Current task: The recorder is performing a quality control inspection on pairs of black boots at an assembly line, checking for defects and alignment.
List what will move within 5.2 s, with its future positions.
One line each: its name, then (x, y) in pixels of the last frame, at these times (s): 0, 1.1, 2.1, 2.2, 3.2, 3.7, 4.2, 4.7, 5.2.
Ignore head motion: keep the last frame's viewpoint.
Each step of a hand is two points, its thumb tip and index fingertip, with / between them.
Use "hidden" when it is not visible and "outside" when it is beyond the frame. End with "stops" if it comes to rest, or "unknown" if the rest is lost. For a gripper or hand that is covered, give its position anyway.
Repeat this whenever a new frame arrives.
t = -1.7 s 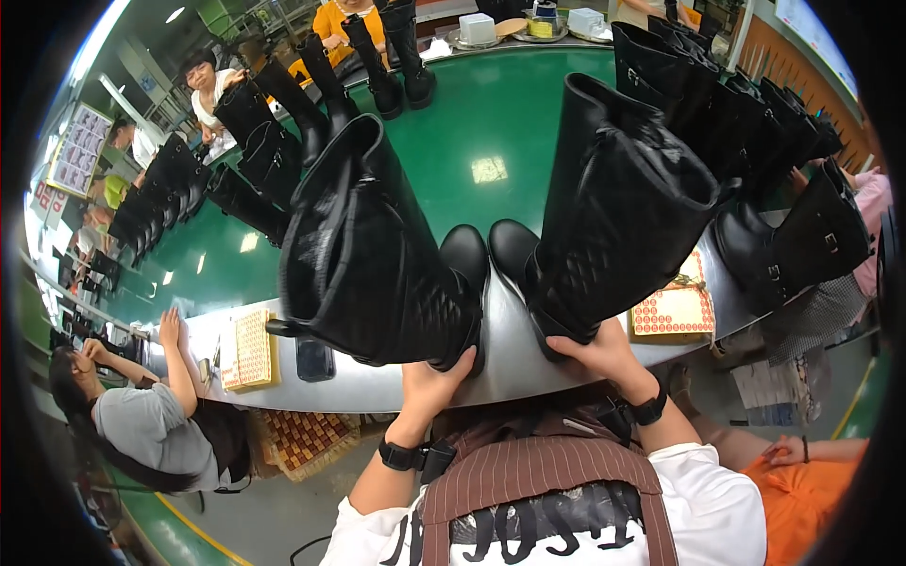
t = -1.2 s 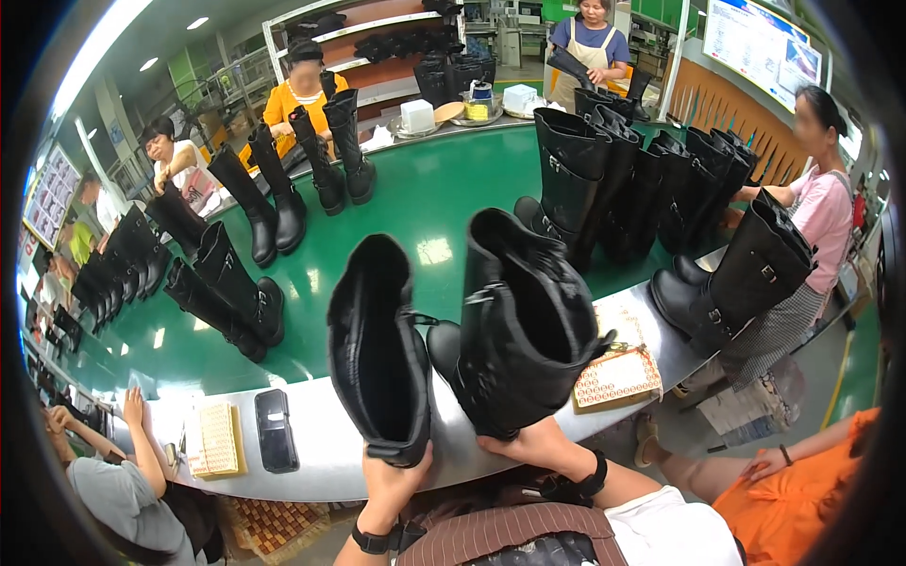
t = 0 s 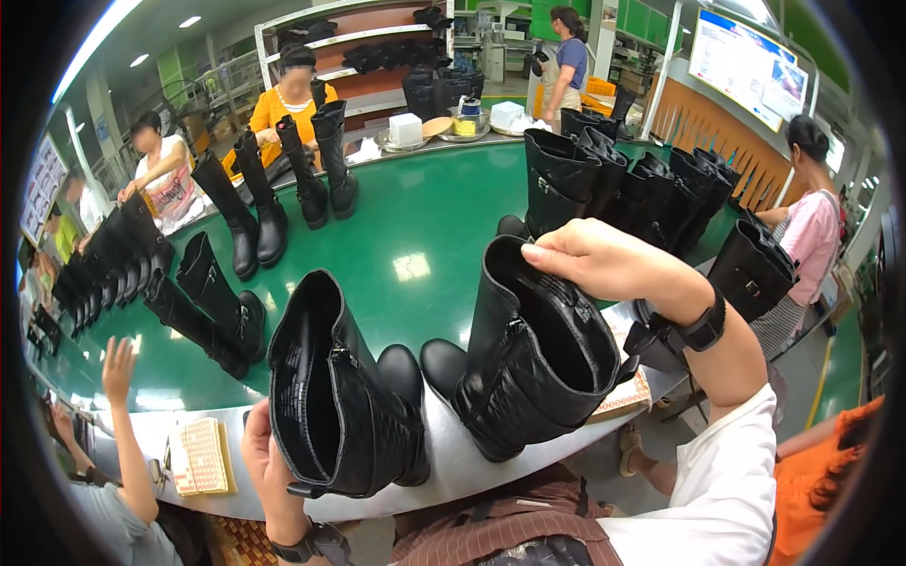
black quilted tall boot: (347, 396) (333, 384) (363, 394) (372, 402) (355, 397) (344, 395) (308, 412) (322, 417) (333, 419)
black quilted tall boot: (521, 354) (497, 372) (523, 364) (534, 365) (526, 361) (522, 346) (548, 334) (520, 351) (523, 354)
left hand: (287, 419)/(281, 392) (388, 492)/(346, 467) (394, 487)/(355, 445) (378, 481)/(330, 423) (314, 290)/(326, 277) (260, 380)/(251, 326) (422, 456)/(402, 437) (376, 457)/(393, 424) (389, 466)/(404, 430)
right hand: (524, 260)/(560, 271) (592, 410)/(595, 384) (598, 413)/(598, 382) (607, 393)/(602, 347) (515, 262)/(498, 248) (585, 339)/(570, 293) (502, 433)/(499, 409) (526, 399)/(483, 393) (531, 409)/(485, 404)

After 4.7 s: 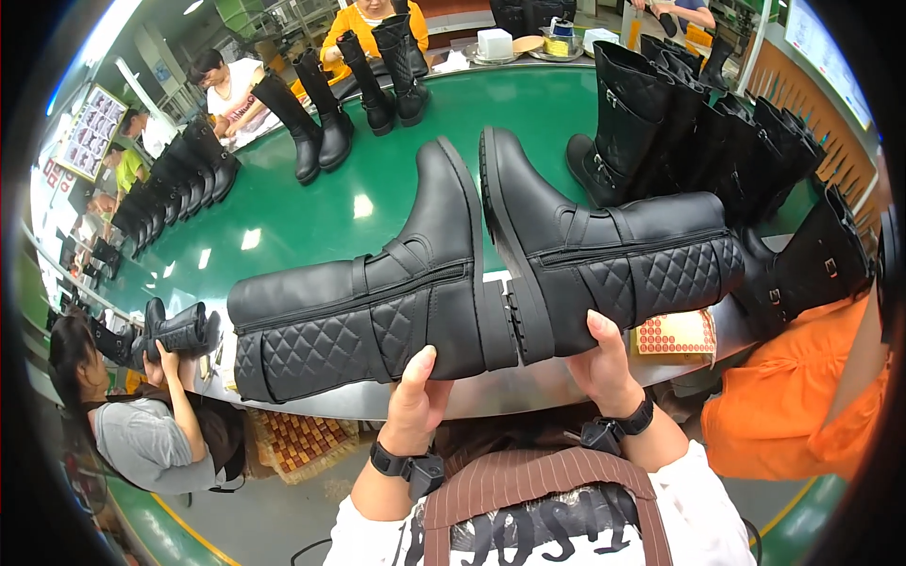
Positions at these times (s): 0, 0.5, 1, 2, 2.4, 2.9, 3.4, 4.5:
black quilted tall boot: (375, 304) (386, 308) (369, 335) (576, 276) (613, 301) (393, 192) (403, 189) (411, 183)
black quilted tall boot: (595, 262) (597, 266) (636, 284) (694, 286) (641, 205) (516, 178) (521, 168) (558, 168)
left hand: (423, 352)/(448, 322) (435, 365)/(459, 329) (413, 414)/(401, 366) (458, 350)/(438, 293) (437, 300)/(478, 291) (391, 306)/(432, 282) (386, 308)/(418, 282) (395, 322)/(411, 287)
right hand: (592, 316)/(548, 303) (594, 329)/(548, 316) (633, 372)/(610, 325) (567, 269)/(523, 269) (582, 287)/(538, 283) (586, 281)/(550, 272) (594, 277)/(563, 269) (600, 296)/(573, 272)

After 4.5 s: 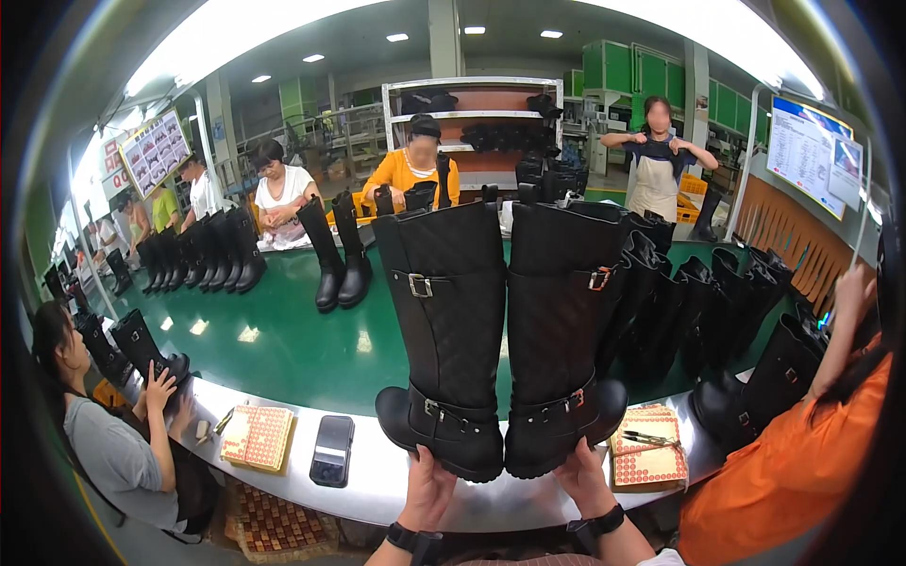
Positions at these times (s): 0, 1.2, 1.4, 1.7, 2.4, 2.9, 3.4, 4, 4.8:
black quilted tall boot: (446, 340) (451, 380) (437, 380) (517, 418) (550, 387) (479, 395) (443, 369) (481, 254) (473, 245)
black quilted tall boot: (559, 340) (503, 388) (491, 385) (588, 421) (471, 388) (418, 366) (392, 328) (443, 249) (447, 243)
left hand: (416, 444)/(431, 420) (432, 443)/(471, 435) (425, 446)/(459, 430) (458, 462)/(485, 454) (503, 481)/(494, 451) (512, 459)/(486, 439) (440, 383)/(433, 387) (488, 306)/(460, 288) (479, 315)/(458, 288)
right hand: (584, 436)/(564, 420) (546, 458)/(511, 452) (526, 472)/(554, 420) (538, 487)/(512, 418) (508, 463)/(509, 448) (550, 473)/(517, 465) (577, 417)/(561, 425) (569, 437)/(565, 437) (549, 458)/(551, 453)

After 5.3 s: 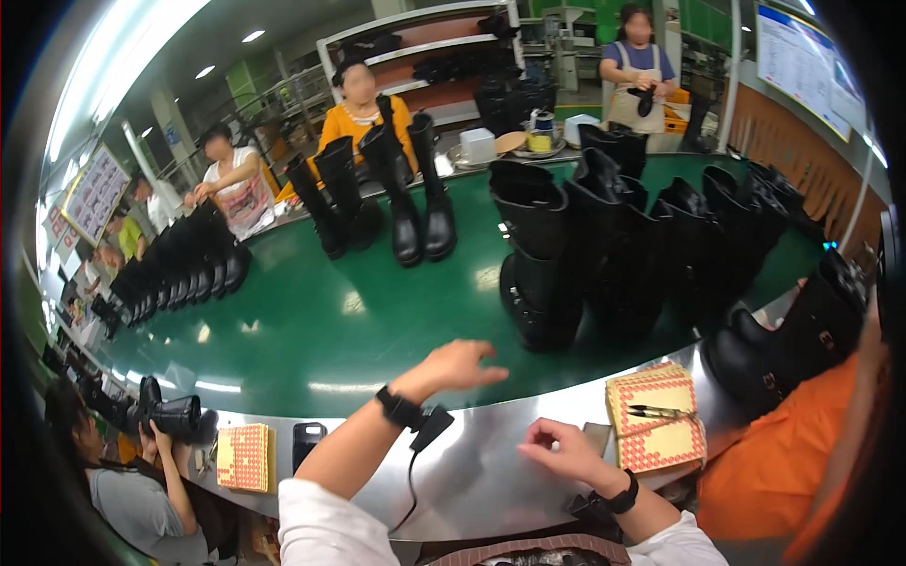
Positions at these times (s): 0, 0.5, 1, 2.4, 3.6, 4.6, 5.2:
pair of black buckled boots: (552, 255) (549, 255) (505, 238) (292, 312) stops
black quilted tall boot: (597, 144) (597, 144) (597, 144) (597, 144) (442, 234) (407, 413) (439, 407)
black quilted tall boot: (630, 153) (630, 153) (630, 153) (630, 153) (495, 222) (568, 409) (562, 394)
left hand: (502, 374)/(487, 351) (529, 356)/(493, 320) (520, 250)/(493, 252) (392, 432)/(387, 417) (476, 420)/(419, 364) (471, 489)/(439, 438) (484, 494)/(469, 451)
right hand: (522, 450)/(527, 447) (572, 308)/(596, 274) (537, 344)/(544, 292) (573, 163)/(626, 142) (514, 185)/(515, 173) (559, 434)/(559, 406) (521, 477)/(556, 432)

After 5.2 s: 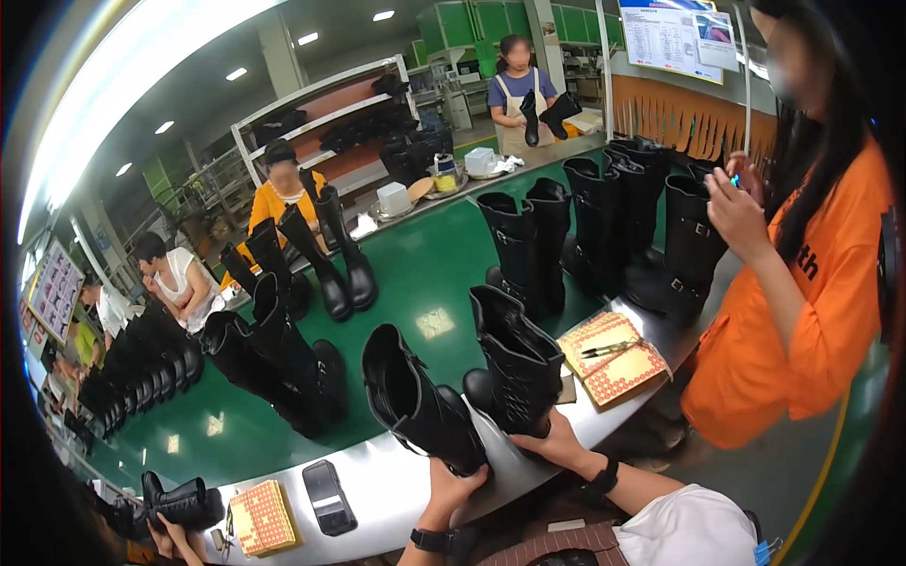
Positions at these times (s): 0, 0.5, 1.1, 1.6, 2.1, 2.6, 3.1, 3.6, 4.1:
black quilted tall boot: (422, 403) (417, 385) (423, 413) (411, 406) (381, 456) (386, 452) (353, 469) (357, 456) (368, 451)
black quilted tall boot: (517, 361) (512, 358) (514, 362) (518, 364) (520, 380) (529, 369) (524, 338) (516, 348) (516, 348)
small thread snips: (609, 350) (609, 350) (609, 350) (609, 350) (609, 350) (609, 350) (609, 350) (605, 352) (623, 371)
left hand: (488, 467)/(460, 436) (482, 459)/(422, 423) (437, 432)/(386, 399) (491, 465)/(432, 446) (445, 461)/(445, 439) (443, 469)/(449, 449) (443, 471)/(422, 454) (433, 476)/(405, 456) (455, 480)/(437, 455)
right hand: (512, 440)/(526, 396) (512, 440)/(529, 387) (513, 442)/(528, 398) (518, 452)/(525, 413) (524, 416)/(500, 414) (522, 419)/(499, 419) (521, 430)/(521, 402) (617, 353)/(616, 341) (628, 374)/(624, 371)

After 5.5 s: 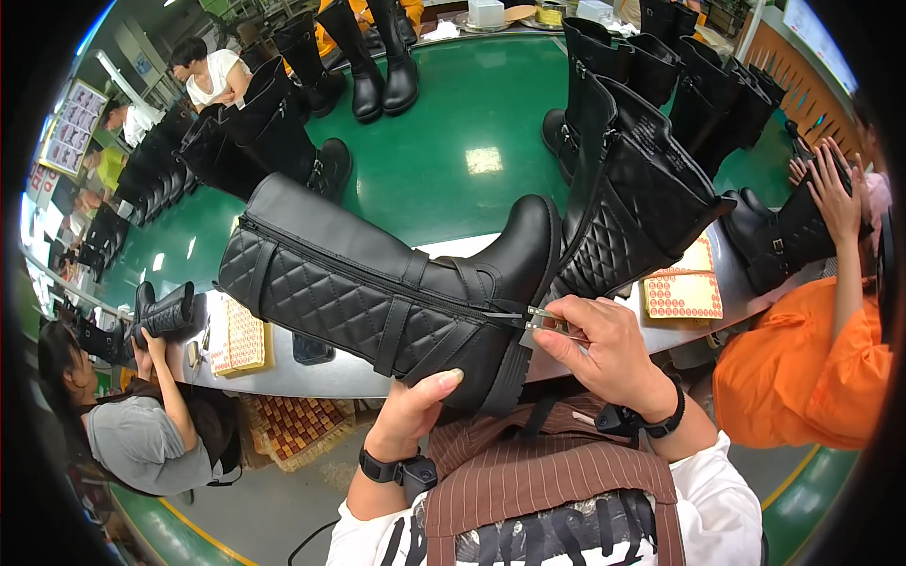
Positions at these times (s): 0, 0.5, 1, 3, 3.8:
black quilted tall boot: (396, 300) (400, 292) (408, 291) (353, 282) (542, 276)
black quilted tall boot: (630, 191) (630, 191) (630, 191) (605, 237) (651, 293)
small thread snips: (538, 320) (555, 322) (564, 315) hidden hidden
left hand: (454, 377)/(464, 319) (465, 376)/(472, 322) (457, 370)/(472, 323) (443, 320)/(454, 291) (437, 267)/(449, 241)
right hand: (537, 339)/(552, 323) (567, 344)/(583, 328) (562, 340)/(577, 327) (564, 284)/(531, 284) (574, 249)/(534, 252)

